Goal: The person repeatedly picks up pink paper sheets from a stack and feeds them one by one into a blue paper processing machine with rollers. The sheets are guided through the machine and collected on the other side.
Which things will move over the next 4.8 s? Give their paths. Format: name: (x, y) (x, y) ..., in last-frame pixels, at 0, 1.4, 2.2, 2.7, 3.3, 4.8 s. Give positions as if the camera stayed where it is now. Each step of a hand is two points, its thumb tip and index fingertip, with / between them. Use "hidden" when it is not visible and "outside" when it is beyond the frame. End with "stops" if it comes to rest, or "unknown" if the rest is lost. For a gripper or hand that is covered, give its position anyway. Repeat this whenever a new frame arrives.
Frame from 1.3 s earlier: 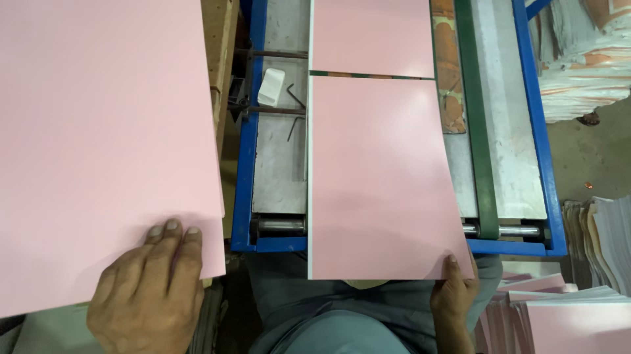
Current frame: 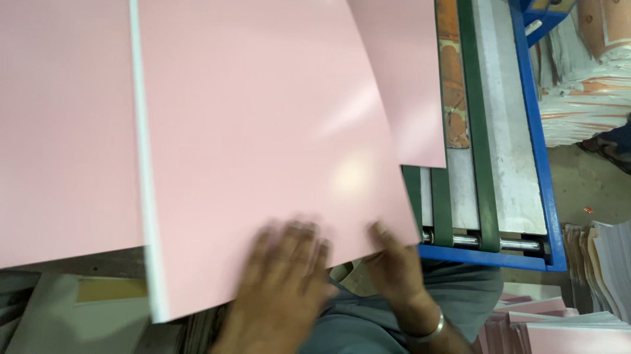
pink paper sheet: (266, 133) (403, 171) (462, 152) (462, 152) (462, 152) hidden
pink paper sheet: (67, 123) (67, 123) (104, 127) (340, 160) (394, 180) (393, 71)
pink paper sheet: hidden hidden hidden (106, 111) (106, 111) (157, 106)
left hand: (330, 288)/(322, 237) (212, 254)/(211, 221) (184, 249)/(185, 220) (313, 282)/(296, 242) (219, 220)/(222, 208) (244, 237)/(245, 198)
right hand: (380, 225)/(376, 203) (435, 229)/(433, 226) (413, 260)/(397, 244) (438, 238)/(432, 223) (455, 267)/(455, 261) (400, 211)/(380, 196)

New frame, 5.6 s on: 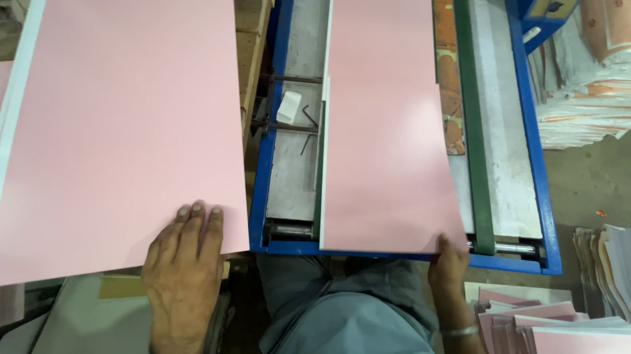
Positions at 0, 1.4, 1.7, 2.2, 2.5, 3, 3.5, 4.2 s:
pink paper sheet: (387, 162) (420, 83) (420, 83) (420, 83) (420, 83) (420, 83) (420, 83) hidden
pink paper sheet: (128, 123) (147, 123) (185, 134) (363, 128) (396, 149) (386, 142) (385, 62) (385, 62)
pink paper sheet: hidden hidden (135, 131) (135, 131) (135, 131) (135, 131) (135, 131) (326, 133)
left hand: (221, 234)/(215, 205) (210, 255)/(207, 214) (251, 244)/(253, 199) (230, 235)/(221, 196) (219, 238)/(220, 204) (225, 243)/(214, 223) (210, 257)/(210, 222) (254, 225)/(238, 193)
right hand: (444, 235)/(446, 225) (424, 202)/(415, 198) (381, 236)/(362, 217) (438, 187)/(441, 178) (454, 217)/(461, 210) (435, 213)/(434, 208) (420, 191)/(412, 188) (424, 183)/(424, 169)

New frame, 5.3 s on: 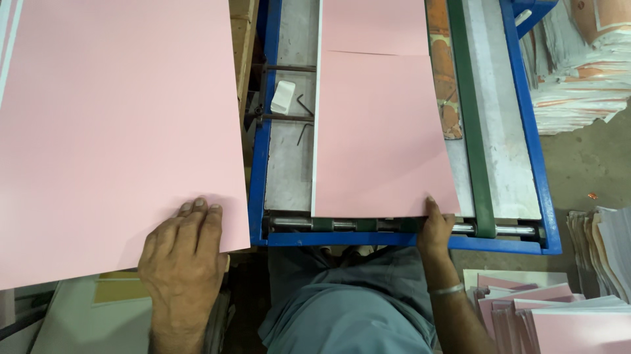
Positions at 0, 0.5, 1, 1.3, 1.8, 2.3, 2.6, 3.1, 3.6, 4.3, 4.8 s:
pink paper sheet: (381, 133) (370, 17) (370, 17) (370, 17) (370, 17) (370, 17) (370, 17) hidden hidden hidden hidden
pink paper sheet: (118, 118) (118, 113) (259, 131) (358, 119) (377, 169) (377, 135) (375, 114) (371, 12) stops
pink paper sheet: hidden hidden (114, 123) (114, 123) (114, 123) (114, 123) (114, 123) (195, 136) (349, 114) (378, 169) (376, 125)
left hand: (209, 232)/(214, 207) (197, 239)/(196, 204) (320, 251)/(307, 211) (215, 225)/(210, 191) (203, 229)/(202, 200) (217, 233)/(209, 208) (211, 243)/(210, 210) (318, 246)/(312, 207) (211, 225)/(211, 191) (212, 228)/(209, 207) (220, 234)/(213, 206)
right hand: (431, 197)/(432, 191) (410, 202)/(400, 197) (378, 200)/(370, 189) (438, 180)/(439, 173) (439, 246)/(438, 240) (431, 201)/(432, 198) (424, 196)/(416, 193) (353, 240)/(332, 216) (434, 178)/(434, 170) (440, 248)/(441, 238) (425, 192)/(424, 189)

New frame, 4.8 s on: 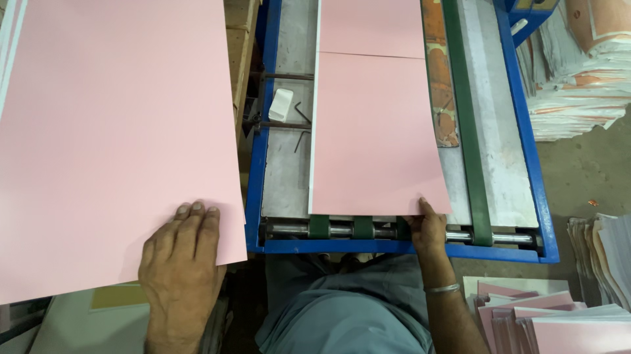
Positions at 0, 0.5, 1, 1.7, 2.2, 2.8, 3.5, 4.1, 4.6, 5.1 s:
pink paper sheet: (375, 133) (380, 43) (380, 43) (380, 43) (380, 43) hidden hidden hidden hidden hidden
pink paper sheet: (118, 128) (152, 153) (346, 133) (376, 183) (381, 147) (393, 22) (393, 22) (393, 22) (393, 22) hidden
pink paper sheet: hidden (118, 123) (118, 123) (118, 123) (118, 123) (124, 121) (344, 137) (383, 185) (380, 144) (368, 31)
pink paper sheet: hidden hidden hidden hidden hidden (125, 120) (125, 120) (125, 120) (125, 120) (109, 129)
left hand: (220, 240)/(214, 211) (262, 252)/(267, 211) (256, 253)/(235, 215) (236, 251)/(210, 218) (214, 226)/(209, 211) (175, 237)/(174, 200) (219, 230)/(206, 195) (224, 235)/(209, 202) (218, 234)/(212, 208) (185, 235)/(186, 201)
right hand: (423, 200)/(422, 197) (370, 238)/(353, 218) (436, 203)/(436, 188) (442, 263)/(443, 252) (433, 210)/(433, 204) (397, 222)/(385, 211) (426, 192)/(426, 185) (437, 262)/(438, 253) (425, 204)/(425, 200) (402, 216)/(390, 209)

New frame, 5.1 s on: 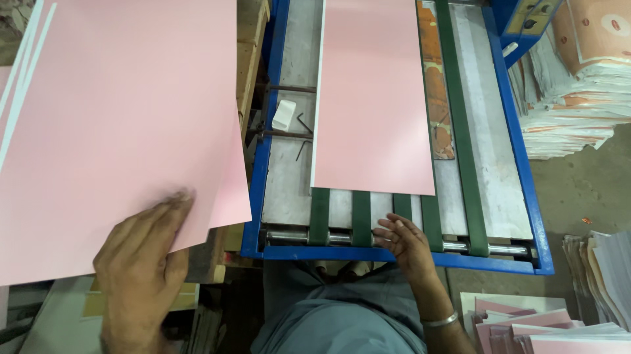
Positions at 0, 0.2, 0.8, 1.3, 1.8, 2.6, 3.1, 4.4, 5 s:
pink paper sheet: (123, 128) (178, 159) (369, 147) (375, 192) (376, 151) (369, 31) (369, 31) (369, 31) hidden
pink paper sheet: (232, 192) (232, 192) (232, 192) (232, 192) (232, 192) (232, 164) (363, 149) (378, 55) (378, 55)
pink paper sheet: hidden hidden hidden hidden hidden (70, 122) (70, 122) (122, 127) (258, 143)
left hand: (190, 232)/(192, 199) (278, 248)/(281, 210) (212, 228)/(213, 195) (222, 235)/(207, 201) (224, 242)/(212, 207) (346, 280)/(333, 232) (218, 227)/(214, 196) (196, 243)/(200, 205) (332, 267)/(316, 225)
right hand: (400, 221)/(388, 214) (363, 246)/(343, 228) (440, 205)/(442, 200) (439, 272)/(438, 263) (427, 214)/(431, 212) (347, 240)/(331, 226) (441, 209)/(442, 200) (414, 226)/(406, 220) (379, 213)/(368, 204)

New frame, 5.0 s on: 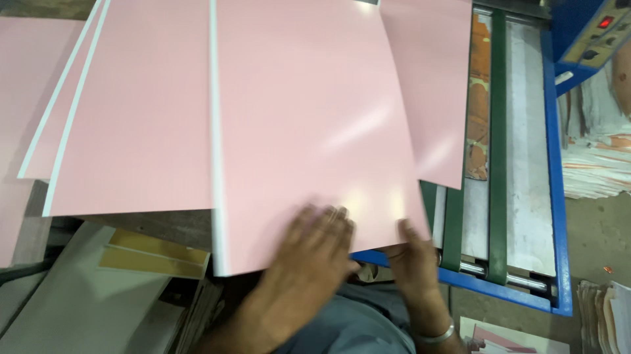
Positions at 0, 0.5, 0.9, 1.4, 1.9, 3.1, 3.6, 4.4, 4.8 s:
pink paper sheet: (311, 133) (426, 170) (420, 197) (427, 165) (430, 56) (430, 56) (430, 56) hidden hidden
pink paper sheet: (143, 108) (143, 108) (143, 108) (143, 108) (208, 93) (421, 179) (418, 170) (488, 103) (488, 103)
pink paper sheet: hidden hidden hidden hidden hidden (190, 94) (190, 94) (221, 109) (353, 143)
left hand: (357, 267)/(347, 224) (251, 209)/(255, 175) (257, 223)/(256, 185) (251, 220)/(254, 188) (242, 226)/(245, 186) (247, 205)/(244, 175) (252, 206)/(246, 177) (266, 224)/(277, 178) (311, 217)/(287, 171)
right hand: (406, 224)/(395, 212) (475, 248)/(475, 243) (458, 297)/(455, 292) (456, 240)/(455, 233) (436, 250)/(428, 242) (456, 260)/(462, 253) (444, 252)/(446, 246) (406, 238)/(391, 220) (439, 221)/(439, 207)

